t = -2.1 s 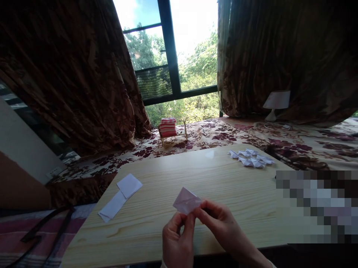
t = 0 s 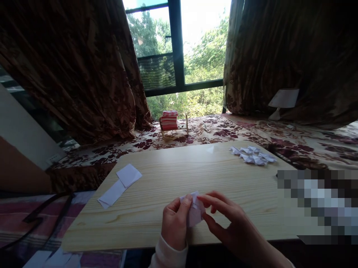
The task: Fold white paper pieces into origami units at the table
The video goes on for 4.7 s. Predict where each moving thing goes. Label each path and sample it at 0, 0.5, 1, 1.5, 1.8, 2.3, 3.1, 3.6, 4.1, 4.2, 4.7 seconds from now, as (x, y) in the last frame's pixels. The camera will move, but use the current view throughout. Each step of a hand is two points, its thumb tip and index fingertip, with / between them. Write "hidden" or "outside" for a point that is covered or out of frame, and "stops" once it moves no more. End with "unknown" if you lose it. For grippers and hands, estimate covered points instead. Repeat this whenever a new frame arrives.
small folded white origami paper: (195, 209) (195, 210) (193, 194) (188, 162) (187, 161) (188, 161) (189, 159) (192, 161) (192, 162) stops
left hand: (192, 194)/(198, 201) (193, 197)/(198, 204) (196, 185)/(199, 190) (189, 154)/(190, 158) (189, 156)/(191, 161) (190, 160)/(192, 165) (189, 155)/(191, 159) (186, 157)/(191, 155) (188, 159)/(192, 160) stops
right hand: (207, 213)/(196, 199) (205, 209)/(195, 205) (199, 191)/(197, 196) (191, 158)/(192, 162) (191, 159)/(192, 164) (192, 159)/(192, 164) (192, 154)/(192, 161) (194, 155)/(194, 162) stops

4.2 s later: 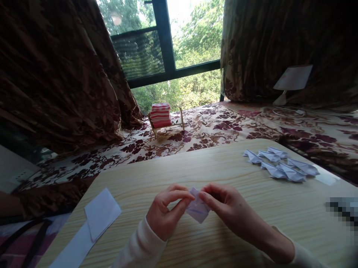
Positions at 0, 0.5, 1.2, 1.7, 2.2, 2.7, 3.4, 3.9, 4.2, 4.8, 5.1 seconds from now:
small folded white origami paper: (198, 206) (197, 207) (195, 209) (195, 210) (194, 212) (198, 212) (202, 219) (198, 214) (202, 215) (199, 212) (188, 196)
left hand: (190, 199)/(197, 201) (190, 196)/(193, 196) (190, 196)/(188, 197) (195, 195)/(198, 202) (199, 203)/(201, 207) (198, 201)/(201, 215) (205, 207)/(206, 226) (200, 208)/(203, 218) (202, 207)/(201, 218) (198, 202)/(200, 211) (186, 192)/(189, 196)
right hand: (198, 194)/(199, 205) (198, 193)/(199, 204) (195, 197)/(197, 206) (196, 196)/(197, 207) (194, 198)/(195, 209) (195, 194)/(199, 205) (194, 206)/(199, 213) (194, 196)/(197, 213) (197, 189)/(204, 211) (197, 197)/(198, 204) (199, 202)/(193, 186)

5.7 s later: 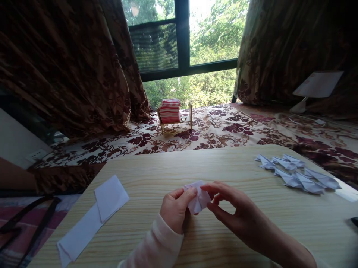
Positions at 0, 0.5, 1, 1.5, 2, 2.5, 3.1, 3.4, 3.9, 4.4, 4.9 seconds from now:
left hand: (200, 188)/(201, 193) (198, 188)/(200, 195) (203, 190)/(204, 197) (204, 193)/(205, 199) (206, 192)/(206, 200) (207, 194)/(207, 199) (209, 199)/(211, 200) (204, 199)/(209, 205) (212, 204)/(214, 204) (216, 206)/(221, 204) (215, 200)/(216, 214)
right hand: (212, 202)/(201, 189) (209, 201)/(202, 199) (210, 199)/(207, 203) (212, 196)/(206, 199) (213, 195)/(208, 198) (213, 195)/(208, 197) (212, 198)/(205, 200) (214, 198)/(206, 200) (212, 198)/(208, 202) (210, 196)/(210, 204) (210, 192)/(208, 198)

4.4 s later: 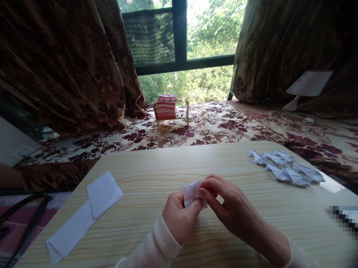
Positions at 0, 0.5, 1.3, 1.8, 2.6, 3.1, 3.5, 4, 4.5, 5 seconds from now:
small folded white origami paper: (194, 194) (194, 194) (195, 199) (198, 201) (195, 199) (195, 198) (196, 193) (198, 190) (197, 196) (194, 194)
left hand: (209, 200)/(213, 198) (208, 194)/(209, 207) (203, 201)/(202, 211) (207, 206)/(204, 214) (207, 204)/(204, 210) (203, 198)/(200, 208) (200, 193)/(198, 209) (208, 197)/(207, 201) (202, 193)/(203, 207) (196, 191)/(198, 203)
right hand: (203, 191)/(203, 198) (203, 187)/(201, 192) (206, 191)/(201, 187) (207, 200)/(205, 202) (207, 195)/(201, 201) (211, 193)/(201, 201) (199, 190)/(202, 199) (205, 183)/(207, 198) (200, 191)/(201, 201) (201, 187)/(206, 203)

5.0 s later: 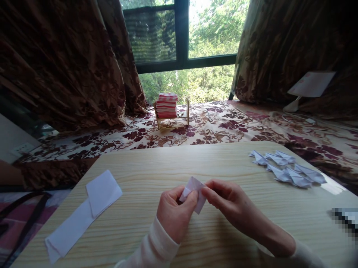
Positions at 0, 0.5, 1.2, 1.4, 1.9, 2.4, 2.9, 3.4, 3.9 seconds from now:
right hand: (202, 187)/(207, 203) (207, 196)/(197, 188) (205, 194)/(198, 193) (207, 194)/(198, 194) (206, 194)/(200, 198) (203, 193)/(202, 200) (202, 193)/(201, 194) (201, 193)/(204, 205) (205, 187)/(207, 202)

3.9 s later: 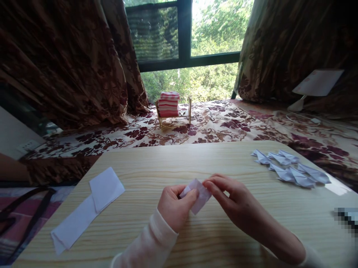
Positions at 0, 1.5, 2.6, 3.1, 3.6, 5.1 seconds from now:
small folded white origami paper: (197, 195) (191, 192) (191, 187) (194, 191) (192, 190) (196, 191)
left hand: (200, 191)/(201, 200) (195, 198)/(196, 204) (196, 187)/(194, 199) (201, 191)/(202, 197) (196, 187)/(198, 190) (197, 185)/(200, 189)
right hand: (207, 185)/(209, 199) (205, 199)/(200, 206) (199, 189)/(200, 200) (198, 192)/(203, 203) (200, 189)/(201, 199) (205, 187)/(207, 191)

